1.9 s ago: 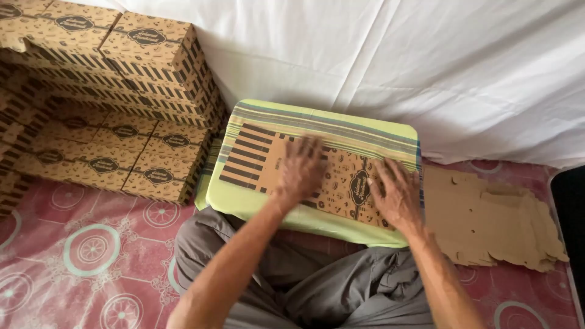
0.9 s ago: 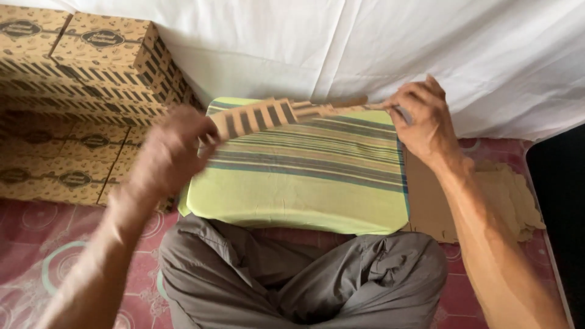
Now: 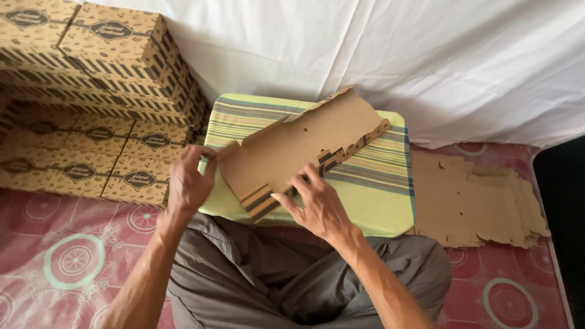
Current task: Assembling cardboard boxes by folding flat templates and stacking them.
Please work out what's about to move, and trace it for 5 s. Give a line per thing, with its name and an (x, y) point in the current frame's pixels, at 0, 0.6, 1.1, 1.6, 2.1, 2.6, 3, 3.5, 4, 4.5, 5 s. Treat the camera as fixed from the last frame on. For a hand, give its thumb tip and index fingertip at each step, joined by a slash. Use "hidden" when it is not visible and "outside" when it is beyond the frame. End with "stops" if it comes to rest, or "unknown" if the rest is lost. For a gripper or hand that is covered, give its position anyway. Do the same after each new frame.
printed brown cardboard box: (302, 151) (313, 156) (308, 154) (308, 150) (300, 158) (305, 156) stops
left hand: (218, 161)/(214, 159) (259, 210)/(255, 197) (265, 177)/(249, 154) (254, 154)/(247, 171) (284, 200)/(282, 219) (285, 196)/(278, 212) (268, 182)/(268, 194) (284, 215)/(272, 210) (284, 211)/(275, 210) (276, 212)/(281, 220) (282, 207)/(285, 220)
right hand: (277, 195)/(287, 186) (322, 215)/(321, 208) (283, 220)/(298, 197) (303, 192)/(317, 182) (351, 178)/(353, 155) (287, 227)/(288, 206) (285, 213)/(289, 205) (291, 210)/(291, 193) (294, 209)/(298, 196) (302, 207)/(299, 200) (290, 210)/(289, 206)

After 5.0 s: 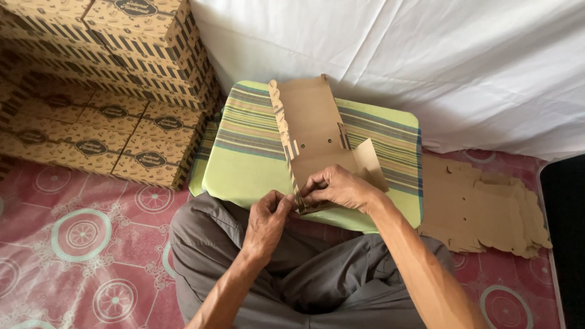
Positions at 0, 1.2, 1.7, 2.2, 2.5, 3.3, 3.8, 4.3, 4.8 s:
printed brown cardboard box: (319, 147) (328, 149) (332, 149) (332, 154) stops
left hand: (292, 197)/(294, 210) (296, 127)/(293, 132) (298, 149)/(297, 153) (296, 160)/(291, 155) (288, 164)/(283, 160) (288, 164)/(278, 162) (290, 163)/(280, 162) (293, 164)/(284, 163) (294, 164)/(288, 166)
right hand: (300, 201)/(299, 197) (311, 164)/(310, 152) (303, 162)/(304, 156) (301, 162)/(301, 162) (303, 162)/(302, 164) (301, 157)/(303, 162) stops

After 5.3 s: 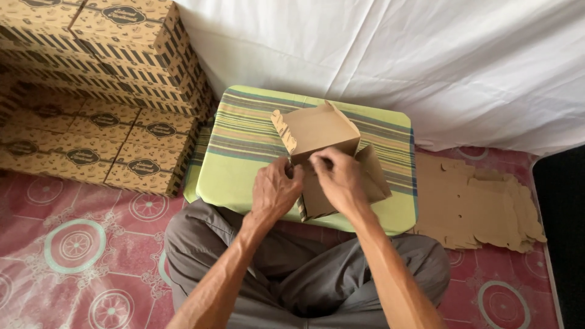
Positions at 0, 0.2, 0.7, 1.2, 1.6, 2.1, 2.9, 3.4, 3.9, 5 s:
printed brown cardboard box: (327, 157) (305, 150) (297, 148) (298, 147) (299, 146) (300, 146) (299, 146) (300, 146) (297, 148) (294, 152)
left hand: (300, 165)/(290, 178) (269, 140)/(264, 138) (333, 185)/(317, 195) (323, 188)/(315, 197) (325, 186)/(316, 195) (330, 187)/(317, 196) (323, 189)/(320, 194) (325, 195)/(316, 195) (322, 146)/(313, 143) (330, 162)/(325, 164)
right hand: (314, 161)/(310, 158) (366, 164)/(364, 156) (340, 186)/(340, 185) (337, 191)/(342, 186) (337, 192)/(343, 187) (334, 190)/(340, 188) (336, 187)/(330, 197) (335, 192)/(328, 189) (341, 171)/(348, 165) (331, 160)/(339, 155)

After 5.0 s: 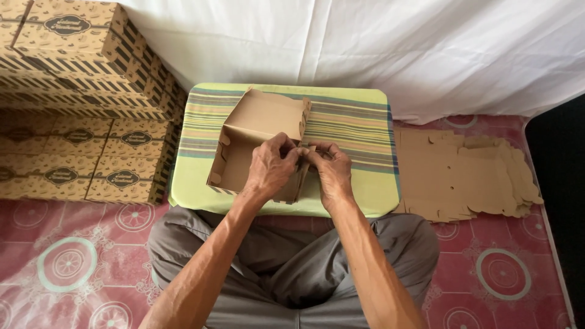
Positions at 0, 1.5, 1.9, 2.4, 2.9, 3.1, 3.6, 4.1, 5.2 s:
printed brown cardboard box: (263, 146) (268, 142) (272, 140) (283, 158) (278, 150) (283, 153) (283, 155) (285, 158) (288, 156)
left hand: (299, 152)/(295, 156) (230, 141)/(229, 146) (237, 170)/(227, 181) (236, 141)/(224, 153) (255, 138)/(220, 107) (264, 143)/(231, 111) (245, 151)/(224, 124) (234, 148)/(237, 113) (241, 156)/(237, 123)
right hand: (301, 150)/(311, 144) (306, 143)/(316, 156) (306, 170)/(325, 182) (333, 166)/(353, 168) (286, 148)/(287, 142) (261, 132)/(269, 120) (241, 130)/(245, 126) (314, 109)/(328, 99) (243, 141)/(245, 142)

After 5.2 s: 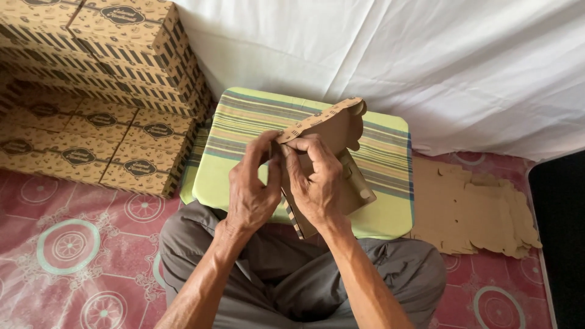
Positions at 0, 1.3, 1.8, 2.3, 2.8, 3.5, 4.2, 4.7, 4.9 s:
printed brown cardboard box: (324, 166) (321, 166) (321, 166) (322, 165) (318, 166) (292, 156) (281, 152) stops
left hand: (274, 161)/(278, 129) (277, 152)/(277, 155) (279, 153)/(279, 154) (272, 155)/(274, 149) (288, 156)/(256, 132) (256, 101)/(260, 91) (333, 141)/(332, 137) (332, 148)/(334, 148) (333, 149)/(332, 150)
right hand: (282, 147)/(284, 148) (289, 152)/(286, 154) (288, 151)/(288, 153) (286, 149)/(287, 154) (284, 152)/(284, 152) (344, 142)/(349, 137) (342, 147)/(346, 147) stops

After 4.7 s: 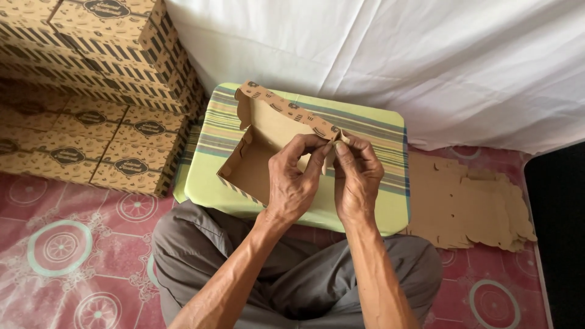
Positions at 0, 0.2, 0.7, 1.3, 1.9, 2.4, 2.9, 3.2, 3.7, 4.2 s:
printed brown cardboard box: (276, 152) (275, 151) (276, 150) (274, 150) (274, 149) (291, 149) (298, 140) (301, 149) (299, 163) (296, 166)
left hand: (328, 147)/(330, 148) (329, 149)/(328, 149) (329, 150)/(327, 152) (322, 143)/(323, 146) (322, 138)/(317, 140) (247, 112)/(224, 87) (257, 103)/(256, 109) (254, 120)/(260, 80) (257, 173)/(271, 162) (244, 187)/(263, 159)
right hand: (340, 146)/(342, 142) (341, 145)/(341, 142) (339, 146)/(340, 145) (332, 148)/(334, 147) (332, 159)/(338, 136) (351, 123)/(345, 106) (357, 108)/(353, 119) (359, 121)/(366, 88) (341, 185)/(330, 170) (337, 198)/(325, 179)

